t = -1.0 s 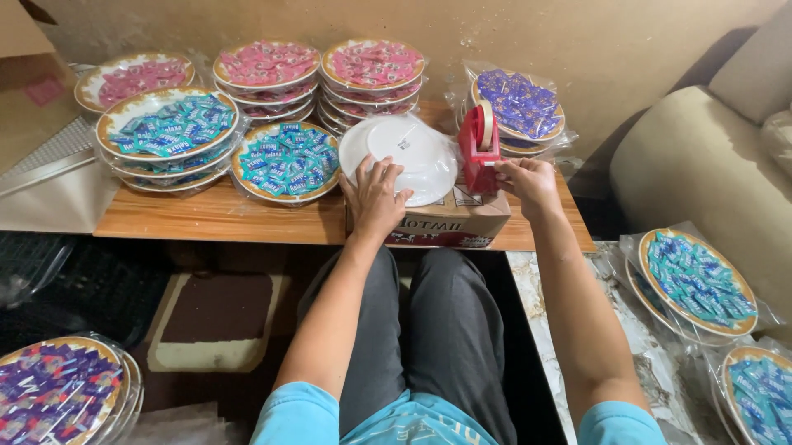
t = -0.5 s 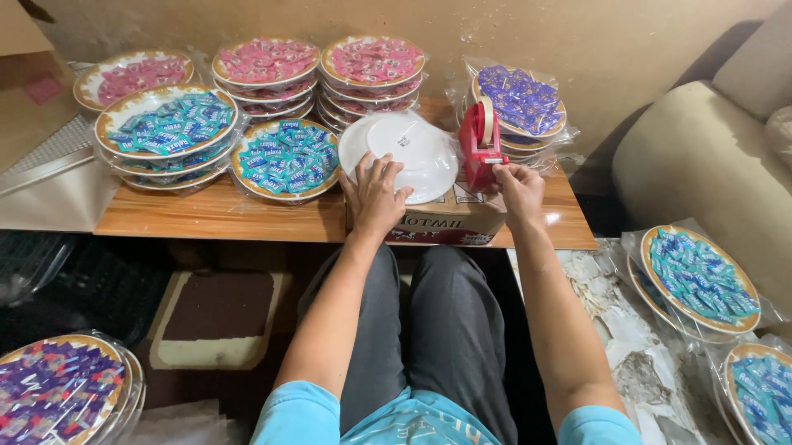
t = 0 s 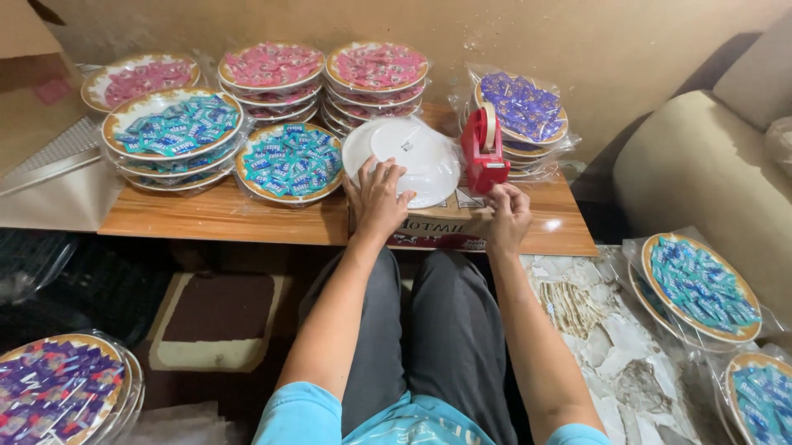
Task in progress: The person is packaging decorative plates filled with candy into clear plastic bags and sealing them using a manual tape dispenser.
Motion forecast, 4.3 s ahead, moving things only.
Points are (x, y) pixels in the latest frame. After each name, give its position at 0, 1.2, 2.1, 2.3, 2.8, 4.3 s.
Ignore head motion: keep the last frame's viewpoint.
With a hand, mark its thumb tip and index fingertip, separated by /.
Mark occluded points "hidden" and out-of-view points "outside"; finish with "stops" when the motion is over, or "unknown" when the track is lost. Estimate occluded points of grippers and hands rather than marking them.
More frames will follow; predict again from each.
bagged gold-rimmed white plate of teal candy: (403, 161) (401, 160) (401, 162) (402, 163) (400, 166) (317, 170)
left hand: (414, 193)/(405, 173) (413, 194)/(405, 174) (413, 193)/(406, 175) (413, 193)/(406, 174) (408, 176)/(399, 179) (265, 167)/(271, 170)
right hand: (497, 187)/(495, 187) (424, 197)/(424, 191) (435, 199)/(422, 190) (438, 198)/(421, 190) (453, 195)/(446, 183) (368, 155)/(371, 152)

